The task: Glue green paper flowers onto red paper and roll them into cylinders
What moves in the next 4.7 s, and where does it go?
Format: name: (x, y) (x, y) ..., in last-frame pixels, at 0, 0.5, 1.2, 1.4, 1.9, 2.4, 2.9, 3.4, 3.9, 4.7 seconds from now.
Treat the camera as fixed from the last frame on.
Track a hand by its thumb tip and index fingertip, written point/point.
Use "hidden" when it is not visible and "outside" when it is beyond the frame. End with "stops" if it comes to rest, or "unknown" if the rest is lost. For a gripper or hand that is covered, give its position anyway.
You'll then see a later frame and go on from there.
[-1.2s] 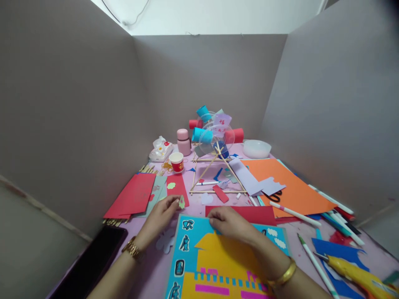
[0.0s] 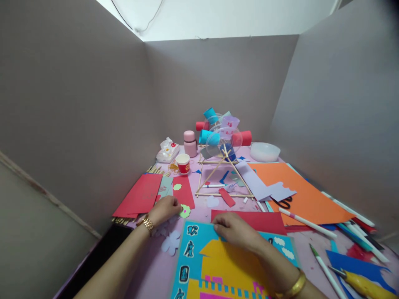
green paper flower: (185, 212) (185, 212) (180, 205) (180, 205) (191, 218) (186, 204) stops
green paper flower: hidden hidden hidden hidden (187, 209) (167, 207) (169, 204) (171, 201) (182, 193) (185, 192)
left hand: (183, 207)/(181, 205) (182, 209)/(180, 206) (181, 203)/(182, 203) (181, 202)/(180, 204) (187, 215)/(188, 217) (167, 203)/(170, 204) (178, 195)/(181, 197) (173, 196)/(176, 196) (185, 194)/(184, 189) (185, 194)/(184, 188)
right hand: (219, 229)/(219, 236) (218, 229)/(217, 237) (217, 230)/(214, 238) (213, 230)/(207, 227) (190, 204)/(191, 214) (186, 198)/(188, 203) (195, 195)/(190, 195) (240, 227)/(237, 231) (244, 233)/(241, 239) (243, 233)/(240, 240)

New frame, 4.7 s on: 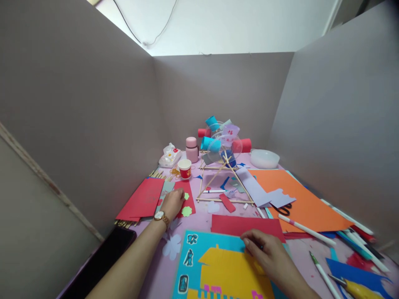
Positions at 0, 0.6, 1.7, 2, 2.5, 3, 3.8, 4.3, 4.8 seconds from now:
blue card with yellow paper building: (229, 279) (229, 279) (231, 276) (224, 259) (227, 260) (226, 269) (233, 221) (227, 220) (220, 242)
right hand: (243, 238)/(241, 246) (245, 238)/(242, 245) (277, 231)/(271, 219) (277, 231)/(267, 226) (271, 233)/(264, 228) (270, 237)/(260, 232) (343, 236)/(289, 230) (275, 287)/(254, 244) (281, 287)/(259, 251)

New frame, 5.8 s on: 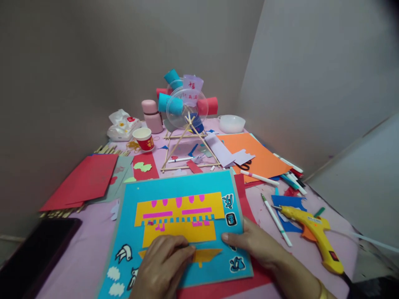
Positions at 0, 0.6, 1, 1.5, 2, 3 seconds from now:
blue card with yellow paper building: (181, 233) (178, 232) (177, 237) (179, 237) (177, 239) (172, 244)
left hand: (188, 258)/(195, 253) (189, 271)/(197, 267) (173, 244)/(181, 250) (158, 258)/(161, 261) (176, 255)/(176, 270) (197, 266)/(198, 276)
right hand: (222, 240)/(210, 218) (221, 237)/(211, 219) (218, 240)/(208, 223) (220, 241)/(209, 225) (218, 240)/(209, 223) (214, 242)/(203, 228)

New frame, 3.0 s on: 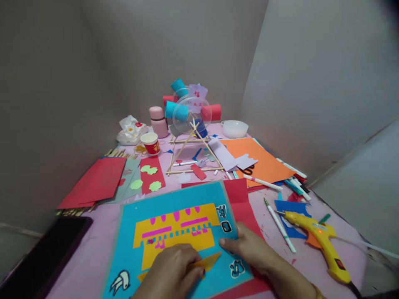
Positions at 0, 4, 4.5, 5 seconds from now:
blue card with yellow paper building: (176, 244) (278, 140) (251, 147) (250, 151)
right hand: (217, 243)/(207, 230) (299, 153)/(297, 152) (269, 151)/(267, 150) unknown

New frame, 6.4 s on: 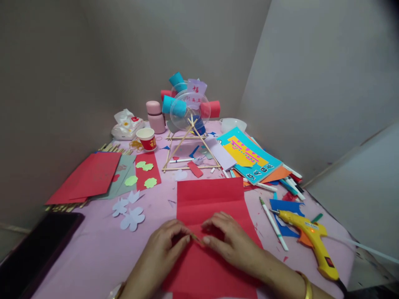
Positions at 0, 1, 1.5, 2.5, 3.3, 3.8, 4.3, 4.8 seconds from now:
green paper flower with pink center: (194, 238) (192, 265) (198, 255) (216, 259) (214, 257) (216, 258) (217, 256) (208, 237)
small red paper strip: (209, 249) (218, 270) (216, 269) (220, 267) (218, 261) (222, 263) (222, 269) (211, 247)
left hand: (190, 235)/(195, 243) (190, 257)/(188, 275) (195, 250)/(191, 264) (210, 253)/(209, 255) outside/(213, 275) (207, 285)/(216, 268) (208, 254)/(209, 247) (205, 235)/(201, 243)
right hand: (205, 239)/(203, 235) (215, 266)/(215, 279) (233, 267)/(225, 270) (238, 276)/(226, 266) (228, 281)/(217, 260) (240, 257)/(239, 249) (239, 255)/(234, 251) (237, 232)/(234, 225)

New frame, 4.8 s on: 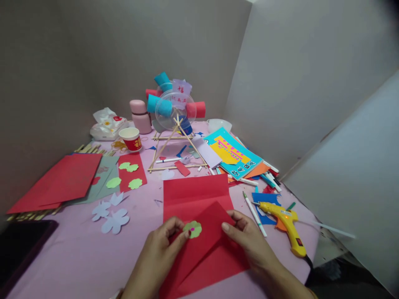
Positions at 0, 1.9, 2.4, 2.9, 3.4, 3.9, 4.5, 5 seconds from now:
green paper flower with pink center: (193, 230) (173, 269) (173, 269) (173, 269) (173, 269) (173, 269) (178, 276) (201, 238)
small red paper strip: (196, 241) (196, 224) (190, 216) (178, 239) (199, 246) (194, 247) (202, 253) (202, 253)
right hand: (221, 224)/(219, 219) (216, 220)/(201, 220) (205, 223)/(208, 235) (206, 232)/(213, 199) (217, 269)/(213, 255) (214, 246)/(207, 226) stops

